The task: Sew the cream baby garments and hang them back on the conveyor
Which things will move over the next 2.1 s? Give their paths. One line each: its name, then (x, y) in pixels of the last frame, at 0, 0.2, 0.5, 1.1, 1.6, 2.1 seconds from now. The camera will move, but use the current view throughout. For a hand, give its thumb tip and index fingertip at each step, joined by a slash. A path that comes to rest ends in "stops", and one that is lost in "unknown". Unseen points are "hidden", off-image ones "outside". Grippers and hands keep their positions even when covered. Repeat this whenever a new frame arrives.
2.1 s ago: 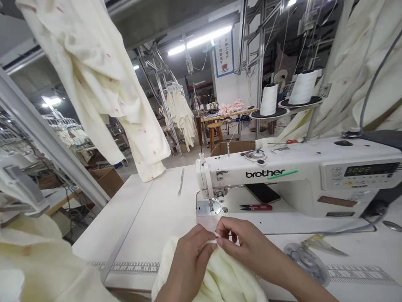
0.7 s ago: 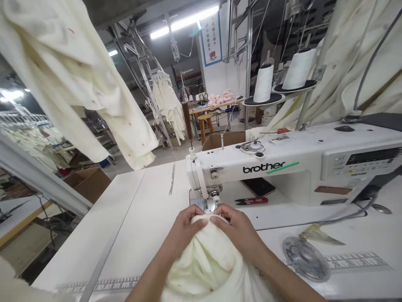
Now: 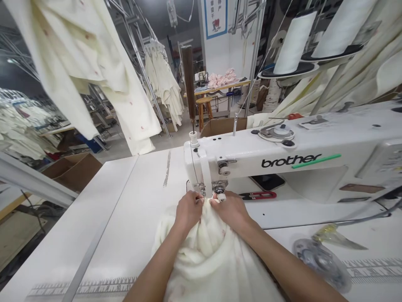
cream baby garment: (210, 256) (209, 253) (207, 245) (206, 252) (208, 256) (206, 246)

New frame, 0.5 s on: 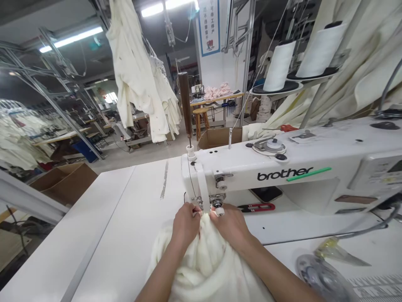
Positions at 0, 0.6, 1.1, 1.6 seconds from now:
cream baby garment: (206, 264) (206, 272) (208, 277) (205, 265)
right hand: (218, 212)/(217, 215) (215, 207)/(215, 211) stops

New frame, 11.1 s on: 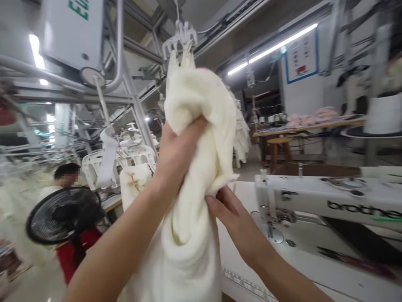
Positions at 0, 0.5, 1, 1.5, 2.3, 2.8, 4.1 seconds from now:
cream baby garment: (195, 185) (229, 246) (265, 271) (276, 286) (263, 277) (273, 275) (275, 283)
left hand: (195, 118)/(189, 111) (202, 217)/(199, 210) (268, 250)/(273, 254) (275, 269)/(283, 274) (257, 246)/(255, 235) (276, 237)/(271, 239) (264, 231)/(267, 233)
right hand: (212, 200)/(204, 187) (266, 242)/(251, 239) (292, 260)/(280, 260) (276, 259)/(285, 270) (274, 253)/(272, 265) (282, 238)/(286, 248) (288, 241)/(285, 241)

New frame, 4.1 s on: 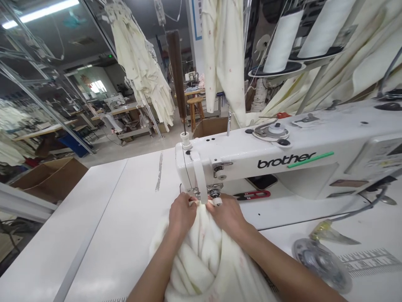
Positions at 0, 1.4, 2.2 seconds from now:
left hand: (193, 202)/(195, 202) (192, 198)/(190, 195) (193, 200)/(194, 198)
right hand: (214, 202)/(211, 204) (208, 195)/(208, 196) (217, 192)/(212, 195)

